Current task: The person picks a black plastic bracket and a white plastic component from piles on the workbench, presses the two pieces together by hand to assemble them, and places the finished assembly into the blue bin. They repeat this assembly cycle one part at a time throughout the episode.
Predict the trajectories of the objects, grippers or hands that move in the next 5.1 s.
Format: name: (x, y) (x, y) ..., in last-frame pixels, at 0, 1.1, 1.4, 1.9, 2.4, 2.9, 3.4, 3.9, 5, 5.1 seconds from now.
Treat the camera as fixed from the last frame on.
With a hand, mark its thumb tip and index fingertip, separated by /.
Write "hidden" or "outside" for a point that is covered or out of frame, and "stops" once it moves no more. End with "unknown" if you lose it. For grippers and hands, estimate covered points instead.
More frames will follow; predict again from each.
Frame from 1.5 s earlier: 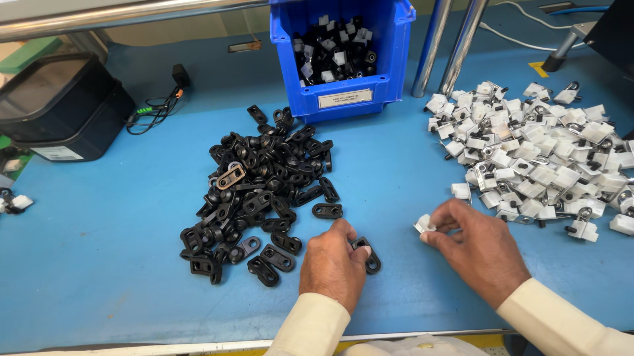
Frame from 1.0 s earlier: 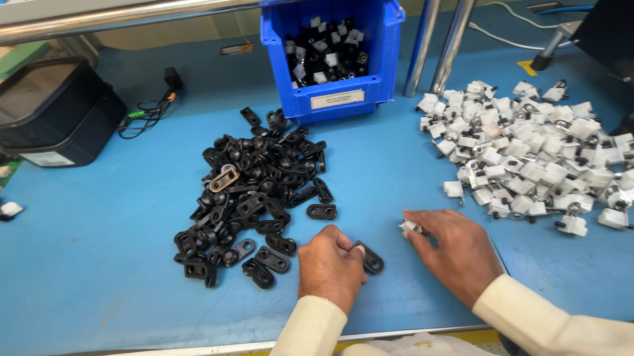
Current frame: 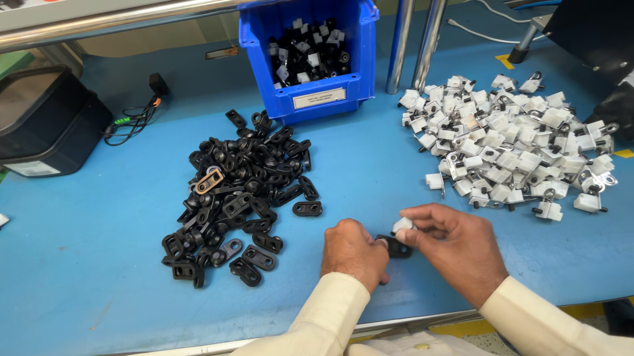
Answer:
black plastic bracket: (395, 247) (391, 248) (385, 242) (392, 240) (393, 246) (387, 239) (392, 245) (380, 242) (379, 231) (378, 228)
white plastic component with metal tab: (403, 226) (391, 241) (387, 235) (389, 228) (387, 230) (389, 228) (387, 231) (380, 236) (376, 229) (375, 227)
left hand: (383, 241)/(373, 250) (374, 237)/(370, 239) (390, 246)/(373, 250) (402, 240)/(380, 254) (379, 232)/(382, 246) (403, 234)/(387, 253) (387, 235)/(392, 248) (389, 242)/(385, 253) (385, 236)/(370, 223) (386, 235)/(373, 223)
right hand: (403, 236)/(403, 215) (394, 249)/(386, 232) (389, 242)/(381, 220) (391, 228)/(381, 220) (392, 233)/(382, 219) (388, 226)/(389, 229) (384, 223)/(387, 229) (393, 205)/(394, 223) (397, 223)/(394, 239) (393, 229)/(395, 245)

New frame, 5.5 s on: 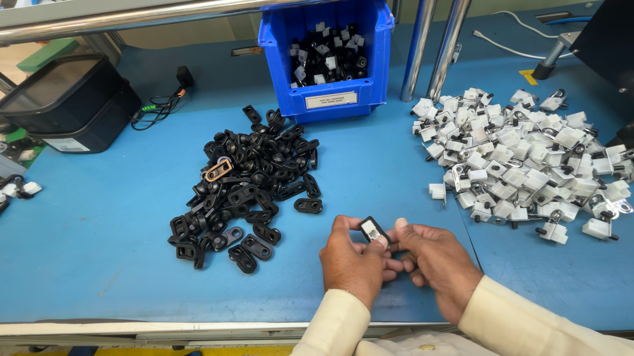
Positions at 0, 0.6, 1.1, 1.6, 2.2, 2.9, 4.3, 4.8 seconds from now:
black plastic bracket: (373, 232) (385, 239) (380, 230) (380, 224) (380, 221) (381, 225) (383, 230) (388, 224)
white plastic component with metal tab: (372, 231) (385, 236) (389, 234) (377, 220) (380, 221) (383, 227) (389, 230) (389, 224)
left hand: (383, 238)/(368, 226) (378, 227)/(380, 230) (387, 235)/(379, 233) (370, 211)/(381, 231) (376, 222)/(379, 232) (382, 229)/(381, 239) (393, 229)/(385, 237) (390, 222)/(384, 234)
right hand: (395, 226)/(388, 247) (396, 216)/(394, 231) (396, 215)/(395, 229) (395, 209)/(394, 234) (401, 210)/(391, 232) (388, 215)/(390, 232) (394, 216)/(396, 232) (411, 205)/(403, 228)

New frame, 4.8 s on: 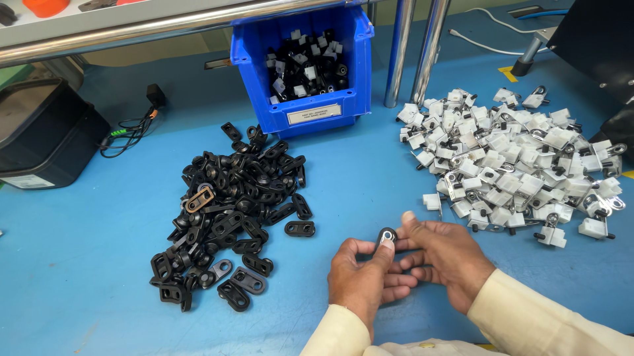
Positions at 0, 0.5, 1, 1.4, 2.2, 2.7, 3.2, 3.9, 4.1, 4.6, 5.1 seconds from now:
black plastic bracket: (385, 240) (379, 237) (378, 238) (384, 236) (372, 271) hidden hidden hidden hidden hidden hidden
white plastic component with metal tab: (386, 240) (381, 238) (380, 241) (384, 237) (372, 264) hidden hidden hidden hidden hidden hidden
black plastic bracket: (299, 228) (299, 228) (299, 228) (299, 228) (299, 228) (299, 228) (306, 226) (309, 233) (315, 239) (374, 254) (382, 258)
white plastic component with metal tab: (432, 202) (432, 202) (432, 202) (432, 202) (432, 202) (432, 199) (401, 227) (403, 219) (404, 223) (400, 219) (383, 239)
left hand: (387, 239)/(382, 251) (383, 238)/(376, 248) (390, 243)/(377, 249) (391, 245)/(381, 241) (364, 288)/(357, 263) (295, 235)/(294, 216) (304, 240)/(297, 218) (312, 242)/(300, 224) (319, 240)/(308, 231) (369, 243)/(355, 245) (378, 255)/(365, 264)
right hand: (407, 218)/(400, 243) (400, 236)/(392, 247) (396, 234)/(390, 242) (393, 239)/(385, 224) (385, 260)/(372, 249) (436, 191)/(430, 173) (417, 208)/(418, 196) (411, 230)/(410, 212) (401, 226)/(396, 208) (399, 228)/(403, 208) (384, 249)/(384, 222)

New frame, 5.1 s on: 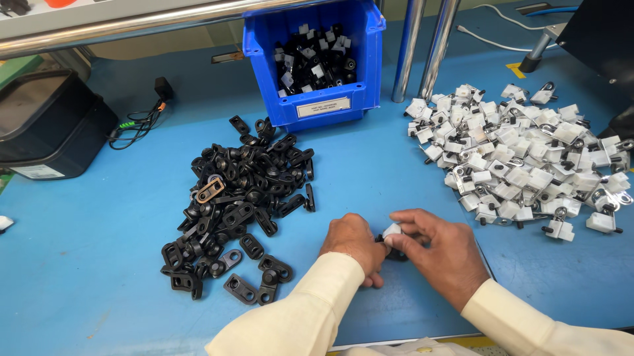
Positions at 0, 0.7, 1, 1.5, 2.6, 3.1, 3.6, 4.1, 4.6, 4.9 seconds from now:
black plastic bracket: (392, 250) (377, 245) (382, 246) (386, 242) (387, 245) (381, 238) (382, 245) (384, 237) (375, 230) (375, 232)
white plastic component with metal tab: (392, 232) (383, 243) (382, 234) (383, 229) (384, 228) (380, 230) (379, 239) (383, 235) (374, 228) (374, 231)
left hand: (387, 247)/(374, 256) (364, 236)/(366, 248) (367, 239)/(368, 244) (395, 241)/(378, 259) (395, 237)/(386, 255) (399, 243)/(390, 256) (384, 247)/(364, 239) (392, 248)/(380, 233) (383, 236)/(368, 225) (384, 236)/(366, 225)
right hand: (394, 242)/(393, 215) (384, 251)/(380, 235) (381, 241)/(380, 221) (385, 229)/(380, 224) (380, 227)/(386, 231) (379, 226)/(390, 230) (388, 233)/(393, 251) (396, 234)/(396, 245) (395, 235)/(390, 249) (400, 229)/(391, 250)

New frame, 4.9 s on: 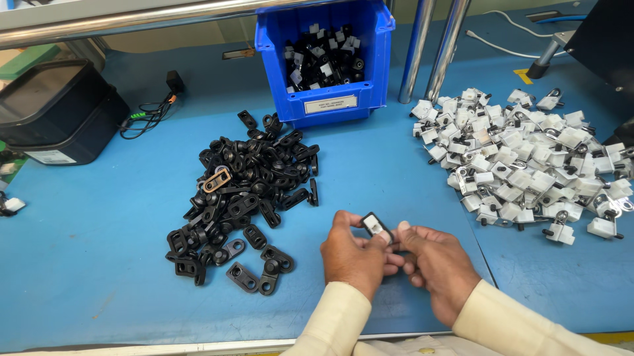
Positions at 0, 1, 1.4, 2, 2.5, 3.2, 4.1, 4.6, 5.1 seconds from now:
black plastic bracket: (376, 228) (386, 232) (384, 228) (386, 232) (386, 240) (386, 247) (394, 242) (396, 237) (394, 233)
white plastic component with metal tab: (375, 227) (384, 227) (384, 227) (387, 232) (388, 241) (391, 248) (397, 242) (399, 238) (399, 234)
left hand: (385, 232)/(367, 222) (376, 225)/(386, 234) (378, 230)/(382, 239) (383, 233)/(380, 243) (393, 245)/(381, 247) (395, 248)/(385, 253) (400, 243)/(387, 249) (406, 240)/(394, 245) (405, 233)/(395, 241)
right hand: (401, 227)/(391, 248) (395, 219)/(396, 236) (404, 222)/(394, 239) (399, 224)/(392, 240) (403, 220)/(400, 237) (392, 223)/(394, 238) (421, 208)/(408, 228) (408, 218)/(408, 236) (405, 221)/(409, 239)

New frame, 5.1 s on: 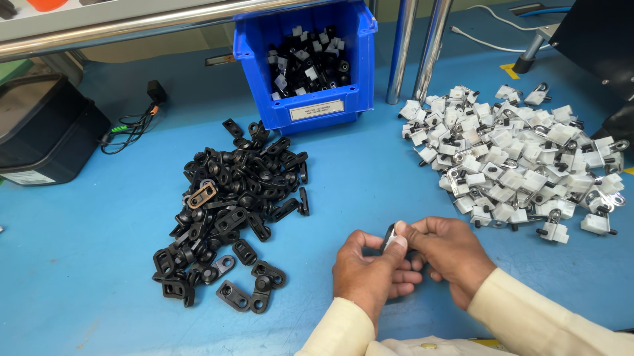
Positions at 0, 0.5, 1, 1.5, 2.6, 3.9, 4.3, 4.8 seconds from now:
black plastic bracket: (303, 201) (303, 201) (303, 201) (303, 201) (303, 201) (366, 227) (373, 245) (385, 249)
white plastic component with metal tab: hidden hidden hidden hidden (448, 149) (446, 149) (431, 194) (431, 207)
left hand: (399, 239)/(390, 247) (401, 242)/(388, 251) (396, 238)/(387, 249) (397, 237)/(388, 248) (393, 250)/(388, 241) (370, 218)/(359, 211) (372, 233)/(364, 232) (384, 263)/(383, 246)
right hand: (399, 225)/(404, 244) (395, 226)/(398, 240) (396, 224)/(396, 235) (414, 215)/(399, 233) (410, 237)/(396, 228) (443, 151)/(451, 142) (434, 189)/(429, 173) (431, 215)/(434, 215)

